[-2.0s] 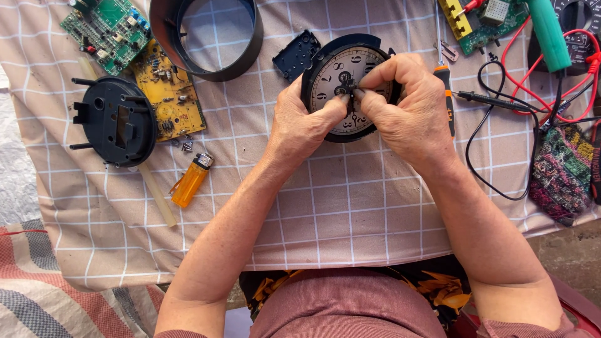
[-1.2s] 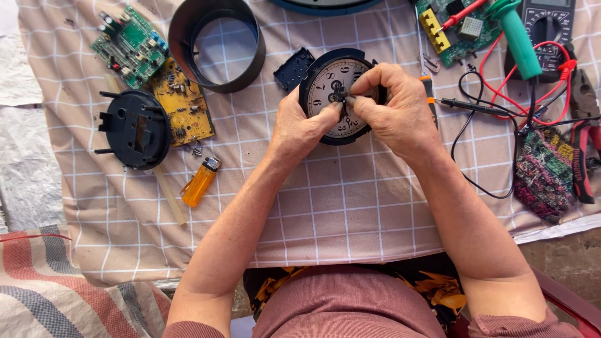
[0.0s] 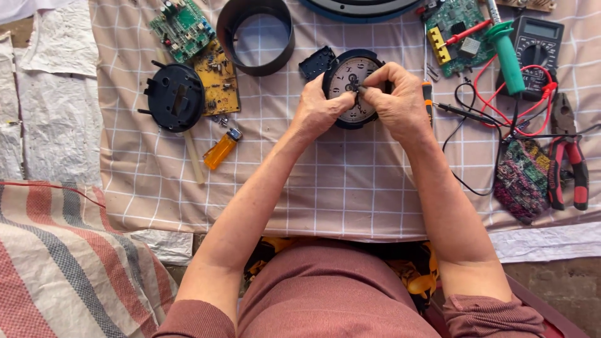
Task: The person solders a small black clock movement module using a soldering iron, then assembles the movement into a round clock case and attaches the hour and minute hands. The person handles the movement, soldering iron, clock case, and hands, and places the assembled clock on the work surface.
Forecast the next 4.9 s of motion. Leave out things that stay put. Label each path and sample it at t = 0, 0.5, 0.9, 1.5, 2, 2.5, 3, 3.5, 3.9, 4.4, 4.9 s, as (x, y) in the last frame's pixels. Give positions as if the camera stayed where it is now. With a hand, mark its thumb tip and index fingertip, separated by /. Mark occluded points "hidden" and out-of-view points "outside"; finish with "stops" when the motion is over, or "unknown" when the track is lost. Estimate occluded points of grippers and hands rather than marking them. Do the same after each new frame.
small round black clock with white dial: (356, 89) (355, 91) (343, 94) (334, 121) (332, 124) (334, 125) (338, 126) (338, 127) (343, 124) (360, 73) (352, 72)
left hand: (355, 93)/(349, 83) (353, 95)/(349, 82) (332, 93)/(334, 93) (330, 127)/(326, 125) (331, 125)/(325, 125) (332, 125)/(326, 124) (335, 125)/(328, 123) (335, 124)/(328, 124) (338, 123)/(334, 121) (364, 78)/(352, 82) (362, 95)/(318, 81)
right hand: (365, 90)/(363, 79) (364, 92)/(366, 83) (386, 118)/(387, 108) (362, 131)/(364, 122) (353, 141)/(356, 127) (346, 147)/(357, 126) (345, 152)/(358, 126) (358, 154)/(374, 126) (379, 166)/(387, 152) (387, 167)/(390, 160) (384, 169)/(387, 161)

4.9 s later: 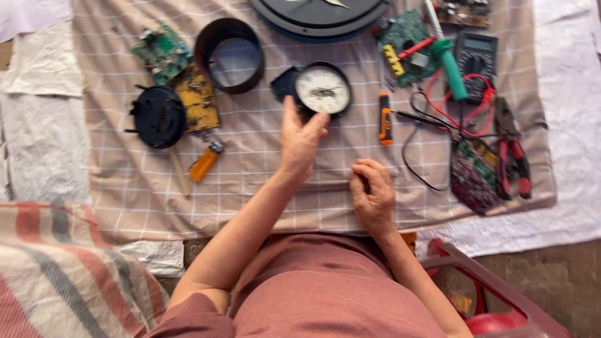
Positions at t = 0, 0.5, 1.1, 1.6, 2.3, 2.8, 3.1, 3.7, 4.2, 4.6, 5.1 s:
round black clock back cover with prongs: (158, 116) (158, 116) (149, 111) (175, 21) (211, 16) stops
orange lighter: (206, 161) (206, 161) (206, 161) (206, 161) (206, 161) (206, 161) (206, 161) (212, 161) (252, 173) (351, 192) (377, 175)
left hand: (329, 111)/(292, 99) (238, 129)/(221, 109) (178, 133)/(150, 119) (129, 38)/(163, 32) (164, 52)/(163, 50) (167, 119)/(156, 126) (172, 121)/(161, 125) (222, 167)/(206, 155) (265, 177)/(247, 155) (340, 206)/(332, 180) (251, 169)/(247, 162)
right hand: (354, 175)/(355, 168) (352, 174)/(354, 169) (350, 173)/(352, 169) (356, 175)/(354, 169) (354, 175)/(353, 169) (350, 172)/(352, 168) (350, 172)/(351, 169) (353, 174)/(353, 169) (331, 199)/(334, 180) (346, 202)/(346, 189) (361, 171)/(367, 168)

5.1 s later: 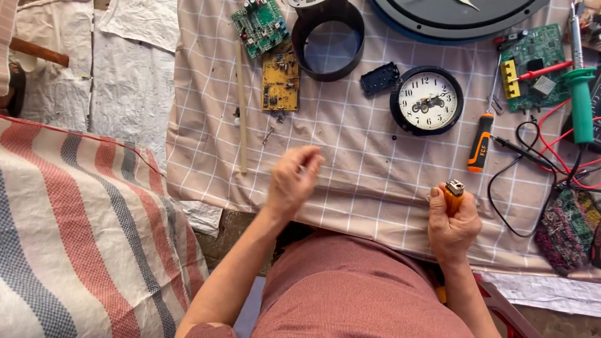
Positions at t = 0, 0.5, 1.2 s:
yellow circuit board: (280, 78) (285, 72) (276, 117)
left hand: (323, 161)/(321, 153) (301, 89)/(271, 69) (286, 119)/(279, 116)

